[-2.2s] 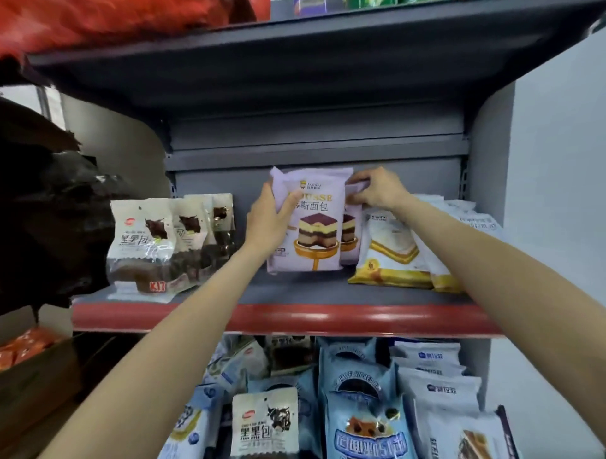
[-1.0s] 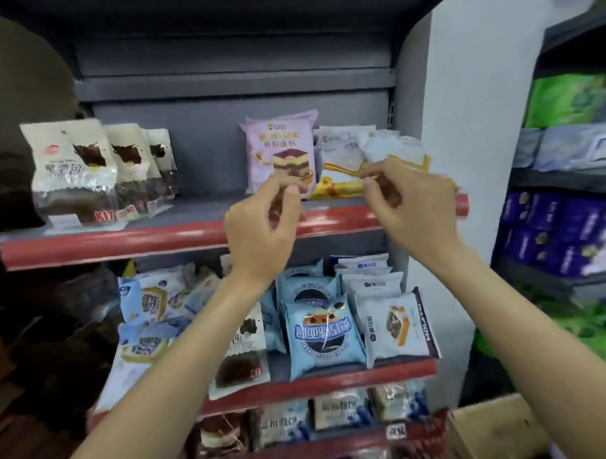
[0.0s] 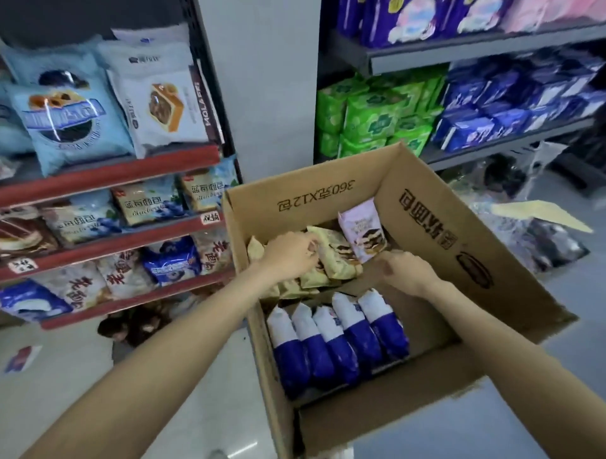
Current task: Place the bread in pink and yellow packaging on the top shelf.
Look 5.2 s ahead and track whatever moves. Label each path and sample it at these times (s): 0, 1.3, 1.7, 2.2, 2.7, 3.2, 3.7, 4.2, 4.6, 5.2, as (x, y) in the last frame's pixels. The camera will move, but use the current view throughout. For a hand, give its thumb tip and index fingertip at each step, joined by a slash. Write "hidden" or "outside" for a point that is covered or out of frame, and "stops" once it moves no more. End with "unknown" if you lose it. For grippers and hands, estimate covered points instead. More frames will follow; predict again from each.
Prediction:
pink mousse bread packet: (363, 230) (372, 248) (385, 235) (367, 190) (114, 198) outside outside outside stops
yellow mousse bread packet: (333, 252) (340, 254) (338, 242) (264, 192) outside outside hidden outside outside outside
left hand: (317, 252)/(321, 241) (348, 262)/(320, 247) (337, 237)/(318, 224) (240, 187)/(221, 168) outside unknown
right hand: (381, 274)/(378, 262) (375, 242)/(364, 221) (389, 234)/(389, 211) (376, 172)/(372, 148) (70, 164)/(83, 97) unknown

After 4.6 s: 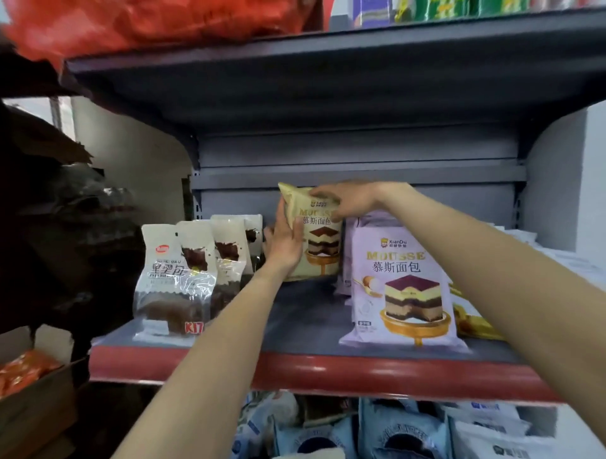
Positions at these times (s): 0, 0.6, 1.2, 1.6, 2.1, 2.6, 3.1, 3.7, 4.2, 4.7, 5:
yellow mousse bread packet: (312, 233) (306, 251) stops
left hand: (305, 213)/(284, 197) (306, 209)/(299, 188) outside outside unknown
right hand: (331, 217)/(310, 190) (337, 176)/(330, 170) outside outside unknown

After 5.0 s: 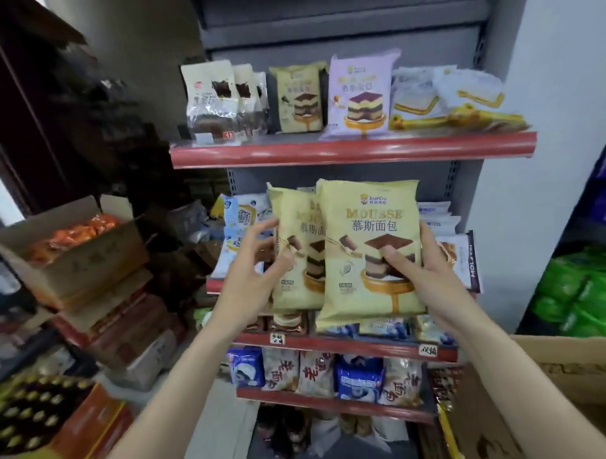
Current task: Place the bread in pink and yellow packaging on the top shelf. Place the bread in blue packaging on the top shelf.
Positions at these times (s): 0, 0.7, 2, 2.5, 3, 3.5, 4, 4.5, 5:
yellow mousse bread packet: (369, 254) (362, 49) (301, 97) (300, 92) stops
yellow mousse bread packet: (298, 248) (287, 85) (261, 64) hidden hidden hidden hidden hidden hidden
yellow mousse bread packet: (475, 401) (475, 401) (475, 401) (475, 401) (475, 401) (475, 401) (487, 444) (556, 456) (535, 300)
left hand: (292, 248)/(283, 218) (276, 97)/(268, 59) (270, 93)/(271, 67) (322, 231)/(331, 232) (515, 387)/(533, 388) (542, 450)/(560, 448) (516, 434)/(510, 441) (553, 424)/(554, 431) (512, 281)/(524, 285)
right hand: (385, 245)/(393, 213) (360, 40)/(387, 8) (299, 97)/(291, 72) (363, 248)/(365, 245) outside/(598, 456) outside outside outside outside

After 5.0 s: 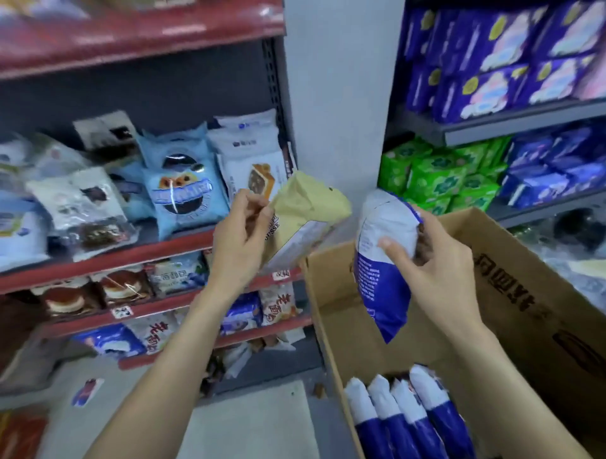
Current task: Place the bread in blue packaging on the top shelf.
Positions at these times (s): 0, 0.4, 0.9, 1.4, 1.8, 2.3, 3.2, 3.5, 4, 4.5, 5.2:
yellow mousse bread packet: (301, 220) outside outside outside outside outside stops
blue and white bread packet: (386, 263) outside outside outside outside outside outside outside outside outside hidden
left hand: (271, 206)/(272, 211) outside outside outside outside outside outside outside outside outside (264, 289)/(276, 274)
right hand: (381, 237)/(399, 206) (102, 106)/(108, 74) outside outside outside outside outside outside outside outside (345, 302)/(336, 292)

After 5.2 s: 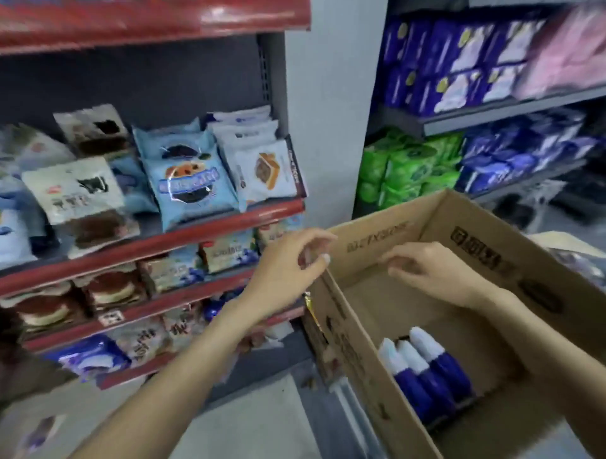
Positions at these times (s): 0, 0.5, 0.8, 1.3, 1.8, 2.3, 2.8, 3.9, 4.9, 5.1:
blue and white bread packet: (440, 362) (440, 362) (447, 366) (469, 335) (475, 211) (265, 191) outside outside outside outside
blue and white bread packet: (424, 377) (424, 377) (432, 386) (433, 336) (391, 206) (170, 185) outside outside outside outside
left hand: (329, 257)/(340, 241) (416, 329)/(404, 320) (430, 356)/(401, 353) (436, 328)/(425, 315) (371, 181)/(343, 173) (136, 152)/(126, 158) outside outside outside (15, 52)/(40, 48)
right hand: (389, 269)/(379, 262) (440, 333)/(415, 316) (455, 355)/(413, 326) (481, 339)/(456, 314) (491, 211)/(475, 181) (278, 159)/(284, 130) outside outside outside (139, 78)/(129, 62)

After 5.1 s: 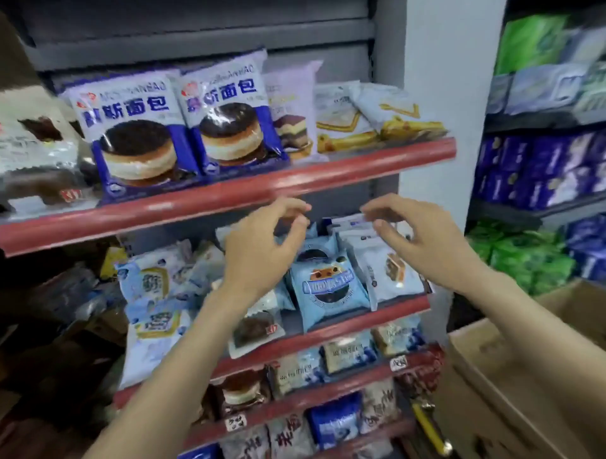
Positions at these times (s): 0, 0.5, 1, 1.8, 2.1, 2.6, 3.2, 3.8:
blue and white bread packet: outside outside outside outside (563, 293) (207, 40) (117, 65) (120, 50)
left hand: (303, 215)/(309, 208) (555, 422)/(516, 389) (552, 439)/(507, 395) (557, 342)/(554, 354) (517, 326)/(448, 286) (82, 58)/(144, 62) (165, 157)/(132, 104) (227, 134)/(230, 127)
right hand: (372, 222)/(360, 210) outside/(605, 434) outside outside (558, 332)/(550, 314) (248, 95)/(249, 58) (149, 55)/(150, 36) (295, 119)/(290, 120)

